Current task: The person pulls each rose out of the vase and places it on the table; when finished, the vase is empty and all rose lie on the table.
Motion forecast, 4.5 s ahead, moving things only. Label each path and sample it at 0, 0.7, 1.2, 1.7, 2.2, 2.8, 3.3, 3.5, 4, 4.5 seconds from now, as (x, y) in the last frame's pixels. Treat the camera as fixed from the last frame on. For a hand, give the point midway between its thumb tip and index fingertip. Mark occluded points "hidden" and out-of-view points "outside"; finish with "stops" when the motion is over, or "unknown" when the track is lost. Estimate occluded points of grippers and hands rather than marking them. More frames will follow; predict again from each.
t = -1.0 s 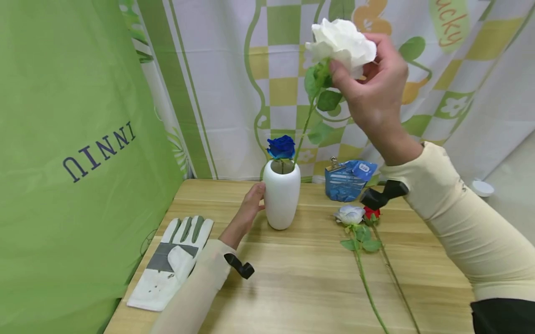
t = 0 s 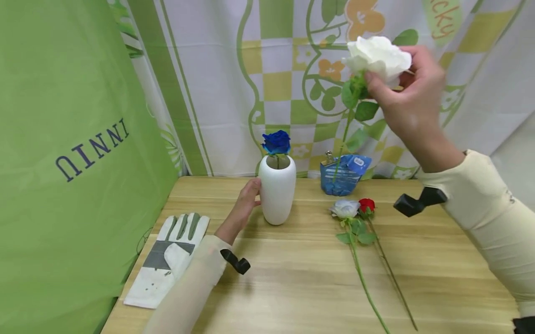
cream white rose: (377, 59) (403, 126) (420, 153) (416, 176) (403, 189) (398, 191) (393, 193) stops
right hand: (378, 68) (403, 133) (416, 165) (412, 189) (400, 200) (397, 202) stops

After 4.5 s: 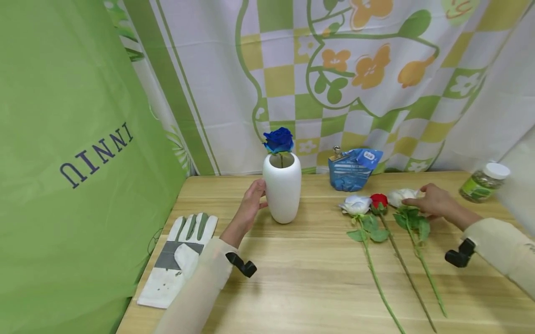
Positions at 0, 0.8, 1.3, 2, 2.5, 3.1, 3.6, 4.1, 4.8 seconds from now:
blue rose: (279, 140) (279, 140) (279, 140) (279, 140) (271, 141) (272, 141) (273, 134) (281, 127) (288, 103)

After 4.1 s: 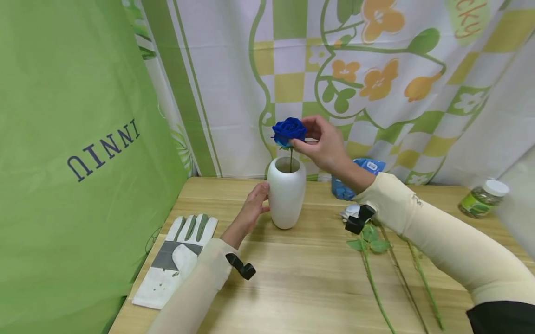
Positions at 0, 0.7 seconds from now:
blue rose: (289, 132) (299, 109)
right hand: (299, 133) (308, 115)

